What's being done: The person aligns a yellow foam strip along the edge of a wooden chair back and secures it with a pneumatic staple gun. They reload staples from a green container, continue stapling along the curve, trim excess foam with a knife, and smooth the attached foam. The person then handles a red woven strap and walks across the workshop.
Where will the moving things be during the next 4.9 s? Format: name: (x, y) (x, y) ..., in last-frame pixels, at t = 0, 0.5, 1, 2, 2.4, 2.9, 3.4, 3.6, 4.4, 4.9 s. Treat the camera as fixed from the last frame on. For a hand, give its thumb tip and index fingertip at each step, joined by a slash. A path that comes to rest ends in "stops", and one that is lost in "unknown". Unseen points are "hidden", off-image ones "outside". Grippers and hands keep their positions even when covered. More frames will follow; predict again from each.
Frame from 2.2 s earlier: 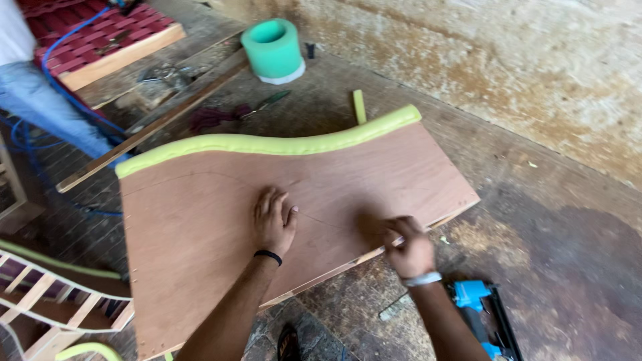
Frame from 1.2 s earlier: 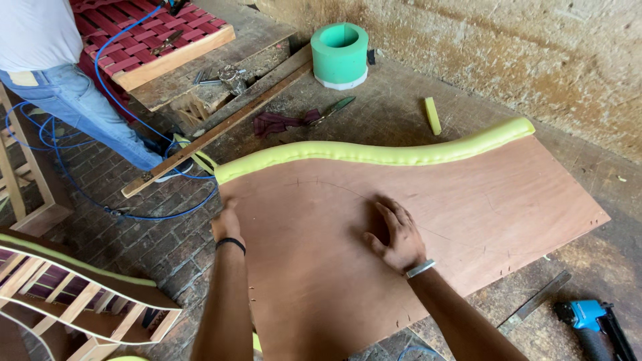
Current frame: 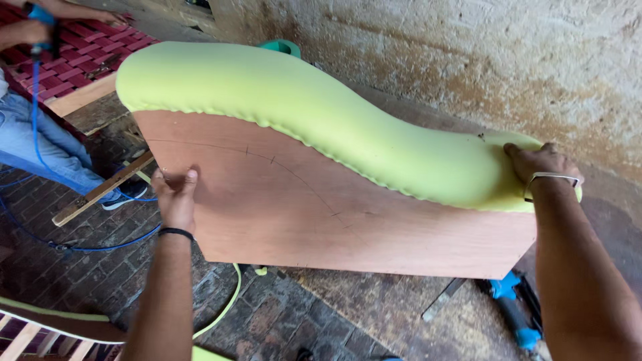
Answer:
wooden chair back with curved edge: (336, 206) (324, 199) (353, 214) (401, 242) (404, 266) (325, 218) (305, 204) (310, 200) (314, 204) (319, 196)
yellow foam padding strip: (351, 130) (348, 135) (409, 178) (395, 250) (402, 279) (251, 185) (233, 169) (245, 182) stops
blue pneumatic staple gun: (515, 303) (515, 303) (515, 303) (515, 303) (515, 303) (515, 303) (515, 303) (515, 303) (508, 295) (391, 204)
left hand: (198, 168)/(170, 160) (203, 146)/(184, 132) (311, 90)/(306, 66) (372, 269)/(359, 210) (336, 303)/(329, 251) (252, 205)/(261, 198) (262, 187)/(259, 181) (315, 206)/(309, 175) (352, 246)/(346, 219) (313, 208)/(315, 196)
right hand: (506, 147)/(546, 146) (528, 204)/(562, 222) outside outside outside/(416, 351) (283, 304)/(321, 270) (257, 289)/(289, 261) (337, 273)/(359, 257) (488, 296)/(520, 281) (381, 219)/(391, 207)

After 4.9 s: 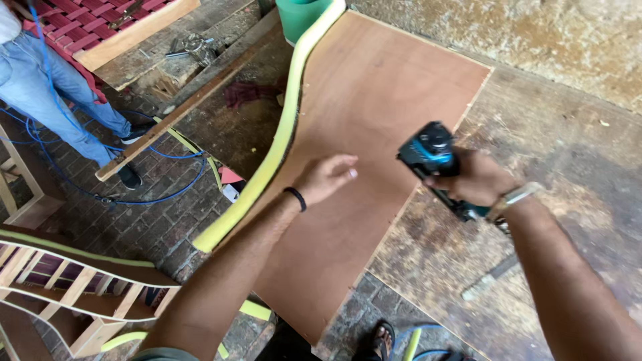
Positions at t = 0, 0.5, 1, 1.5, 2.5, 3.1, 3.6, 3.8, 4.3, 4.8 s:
yellow foam padding strip: (283, 140) (272, 124) (292, 122) (294, 127) (300, 130) (301, 134) (303, 139) (304, 138) (306, 136) (301, 140)
blue pneumatic staple gun: (441, 168) (362, 148) (355, 133) (337, 117) (335, 125) (334, 133) (331, 141) (329, 150) (331, 153) (345, 166)
left hand: (351, 170)/(352, 157) (294, 123)/(298, 104) (323, 141)/(323, 119) (325, 142)/(324, 119) (335, 152)/(324, 114) (319, 162)/(309, 132) (324, 170)/(309, 130) (327, 176)/(308, 128) (326, 173)/(310, 128) (284, 155)/(299, 139)
right hand: (428, 185)/(439, 171) (353, 160)/(371, 159) (352, 146)/(365, 149) (340, 129)/(350, 126) (337, 137)/(348, 137) (336, 146)/(348, 148) (329, 155)/(342, 156) (331, 161)/(342, 162) (328, 169)/(338, 171) (338, 177)/(347, 184)

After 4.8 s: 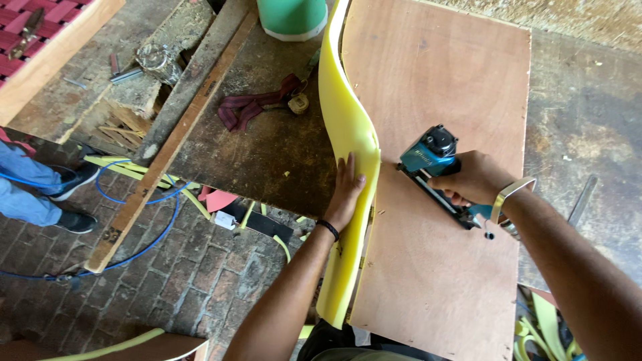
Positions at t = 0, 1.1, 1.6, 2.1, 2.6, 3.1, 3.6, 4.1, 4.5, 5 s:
yellow foam padding strip: (356, 150) (373, 145) stops
blue pneumatic staple gun: (439, 170) (353, 165) (270, 155) (297, 112) (292, 113) (283, 105) (292, 106) (285, 102) (269, 107) (289, 164)
green foam container: (292, 16) (292, 16) (292, 16) (292, 16) outside (272, 30) (266, 27) stops
strip of metal staples: hidden hidden hidden hidden hidden hidden (279, 39) (245, 14) (241, 76) hidden
left hand: (361, 176)/(348, 149) (318, 200)/(310, 158) (232, 166)/(229, 145) (229, 88)/(230, 74) (275, 27)/(288, 18) (276, 54)/(273, 57) (280, 46)/(278, 43) (241, 15)/(241, 12) (232, 86)/(231, 78) (166, 149)/(204, 156)
right hand: (432, 184)/(443, 188) (343, 159)/(335, 156) (263, 155)/(260, 149) (300, 106)/(297, 96) (295, 113)/(288, 109) (290, 103)/(280, 97) (297, 105)/(288, 99) (291, 102)/(281, 92) (277, 110)/(266, 96) (292, 172)/(295, 143)

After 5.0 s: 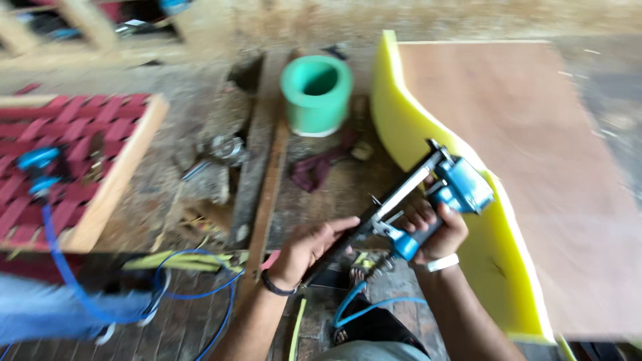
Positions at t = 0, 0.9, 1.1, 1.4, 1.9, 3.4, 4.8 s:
yellow foam padding strip: (471, 186) (471, 186) (471, 186) (471, 186) (459, 175) stops
blue pneumatic staple gun: (433, 204) outside outside outside (586, 185) (523, 166) (536, 193)
left hand: (327, 221)/(353, 218) outside outside outside (466, 190)/(450, 175) (491, 197)/(454, 173) (499, 224)/(464, 199)
right hand: (444, 209)/(428, 183) outside outside outside (598, 213)/(595, 198) (531, 177)/(543, 176) (547, 205)/(559, 203)

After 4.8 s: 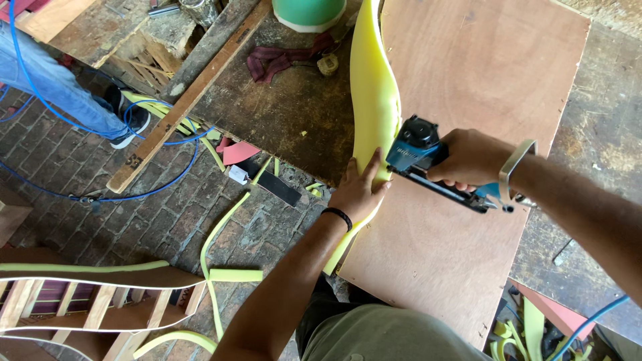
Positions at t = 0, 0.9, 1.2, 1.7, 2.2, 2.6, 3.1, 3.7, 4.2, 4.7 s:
yellow foam padding strip: (376, 110) (378, 110) (377, 116) (376, 116) (378, 119) (376, 124) (375, 130) (371, 127) (370, 134) (371, 136)
blue pneumatic staple gun: (426, 160) (419, 183) (418, 187) (412, 198) (406, 221) (413, 224) (406, 228) (411, 234) (403, 260) (399, 272)
left hand: (391, 182)/(378, 146) (376, 192)/(365, 155) (373, 212)/(363, 176) (382, 220)/(365, 176) (388, 242)/(361, 177) (349, 236)/(345, 205) (364, 237)/(360, 202) (370, 244)/(366, 205) (377, 261)/(369, 206) (372, 282)/(365, 203)
right hand: (428, 176)/(442, 180) (421, 199)/(432, 202) (426, 206)/(434, 206) (418, 219)/(426, 218) (412, 240)/(422, 236) (413, 245)/(425, 241) (409, 248)/(420, 249) (407, 256)/(419, 262) (400, 278)/(418, 283) (393, 294)/(409, 293)

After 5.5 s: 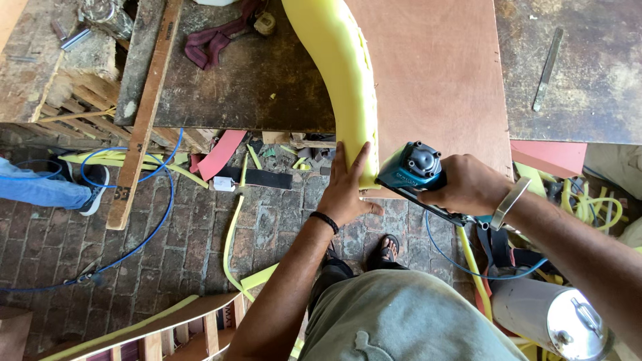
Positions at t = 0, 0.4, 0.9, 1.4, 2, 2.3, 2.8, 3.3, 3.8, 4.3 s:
yellow foam padding strip: (342, 50) (339, 45) (338, 49) (342, 68) (323, 54) (310, 41) (305, 17) (304, 14) (304, 16) (303, 8)
blue pneumatic staple gun: (421, 178) (432, 157) (433, 91) (418, 26) (417, 15) outside outside outside outside outside
left hand: (383, 214)/(365, 143) (365, 191)/(349, 143) (356, 107)/(336, 88) outside outside outside outside outside outside outside
right hand: (421, 199)/(437, 191) (432, 179)/(447, 174) (434, 110)/(441, 98) (413, 33)/(429, 31) (412, 18)/(426, 22) outside outside outside outside outside

